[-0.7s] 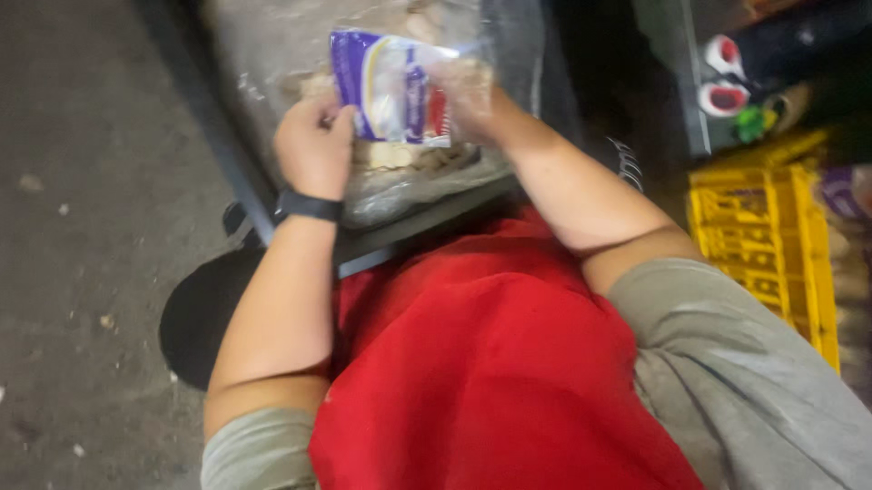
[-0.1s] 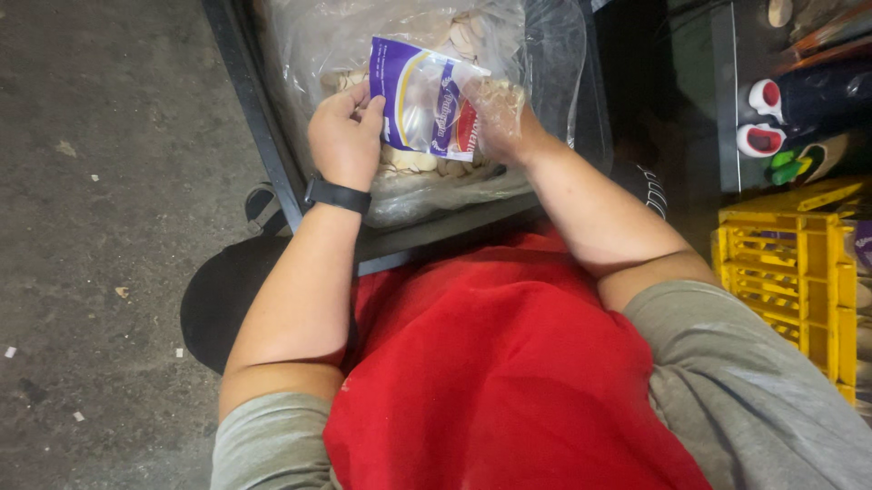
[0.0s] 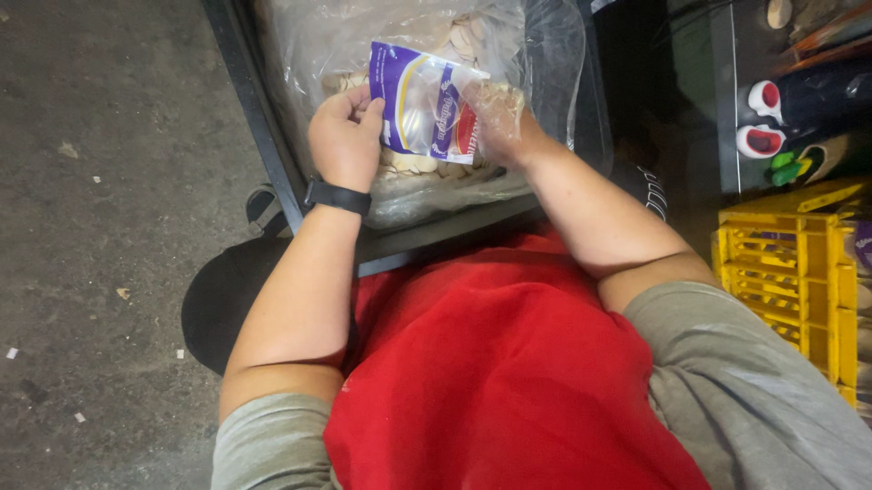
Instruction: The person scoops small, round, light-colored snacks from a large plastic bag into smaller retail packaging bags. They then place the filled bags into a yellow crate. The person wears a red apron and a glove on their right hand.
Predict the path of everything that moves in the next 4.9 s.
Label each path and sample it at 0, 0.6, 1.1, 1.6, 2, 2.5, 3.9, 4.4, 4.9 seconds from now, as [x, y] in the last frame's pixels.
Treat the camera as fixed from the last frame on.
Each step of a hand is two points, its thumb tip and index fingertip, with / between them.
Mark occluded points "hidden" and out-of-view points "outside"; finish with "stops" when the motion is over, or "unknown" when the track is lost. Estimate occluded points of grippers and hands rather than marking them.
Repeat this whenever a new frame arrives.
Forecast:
purple and clear retail pouch: [425, 103] [421, 97] [420, 79] [411, 92] [402, 85] [383, 96] [389, 178] [390, 170] [392, 153]
left hand: [378, 102]/[369, 91] [377, 96]/[365, 85] [367, 87]/[358, 80] [363, 106]/[359, 106] [333, 94]/[337, 96] [332, 103]/[325, 101] [366, 165]/[373, 166] [369, 169]/[372, 167] [388, 155]/[388, 149]
right hand: [473, 100]/[458, 89] [461, 90]/[451, 86] [464, 70]/[457, 69] [434, 82]/[424, 82] [434, 93]/[422, 93] [426, 101]/[436, 129] [407, 106]/[402, 77] [413, 112]/[405, 92] [402, 160]/[394, 150]

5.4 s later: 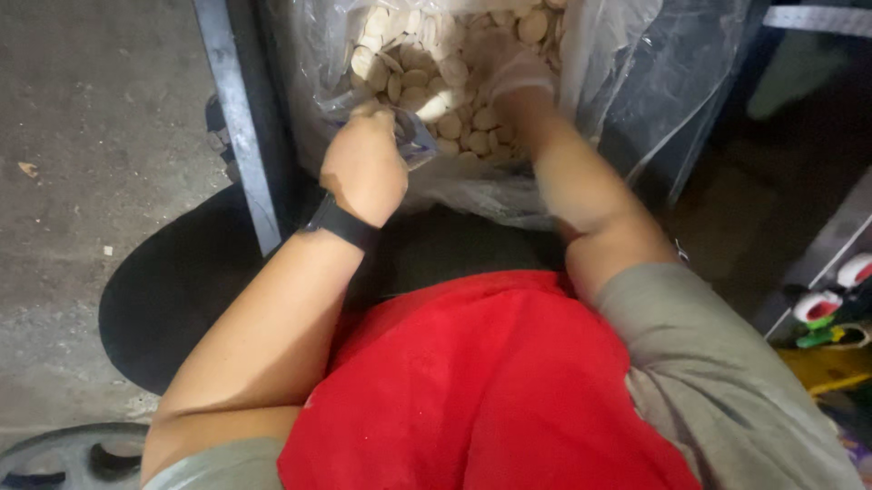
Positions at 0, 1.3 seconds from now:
right hand: [478, 70]/[487, 63] [458, 115]/[452, 97]

